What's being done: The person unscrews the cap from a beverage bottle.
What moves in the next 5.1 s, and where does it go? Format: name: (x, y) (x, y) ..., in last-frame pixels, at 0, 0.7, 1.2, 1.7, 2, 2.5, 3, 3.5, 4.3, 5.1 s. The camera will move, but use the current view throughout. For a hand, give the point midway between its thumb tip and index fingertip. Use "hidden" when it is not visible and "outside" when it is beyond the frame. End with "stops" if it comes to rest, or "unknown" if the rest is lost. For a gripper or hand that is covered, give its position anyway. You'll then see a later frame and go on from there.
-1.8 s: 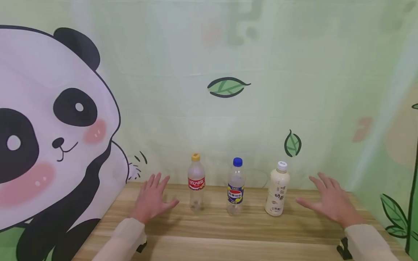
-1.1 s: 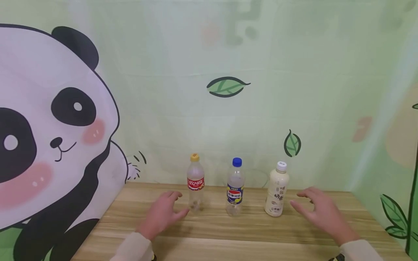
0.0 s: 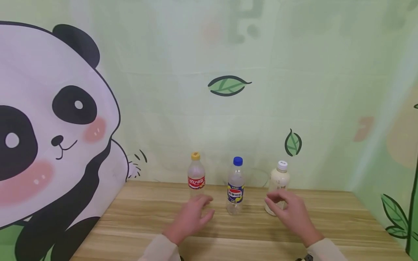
left hand: (211, 199) (218, 196) (222, 193) (223, 188) (224, 187) (229, 183) (234, 180) (236, 181) stops
right hand: (259, 193) (250, 180) (246, 172) (239, 162) (238, 158) (235, 157) (232, 157) (232, 157) (231, 158) (229, 160)

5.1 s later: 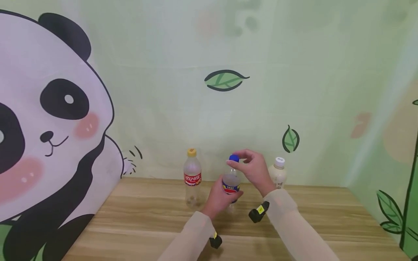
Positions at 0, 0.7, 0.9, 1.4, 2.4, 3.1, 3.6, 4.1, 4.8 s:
clear Pepsi bottle with blue label: (231, 186) (232, 190) (233, 191) (234, 197) (236, 204) (236, 207) (236, 208) (236, 209) (236, 212)
blue bottle cap: (234, 158) (237, 160) (238, 161) (240, 166) (241, 171) (240, 175) (240, 175) (240, 178) (241, 182)
left hand: (233, 180) (234, 184) (235, 185) (236, 191) (240, 198) (241, 200) (241, 200) (241, 202) (241, 207)
right hand: (226, 157) (228, 159) (229, 160) (230, 164) (231, 169) (231, 173) (230, 173) (230, 176) (230, 178)

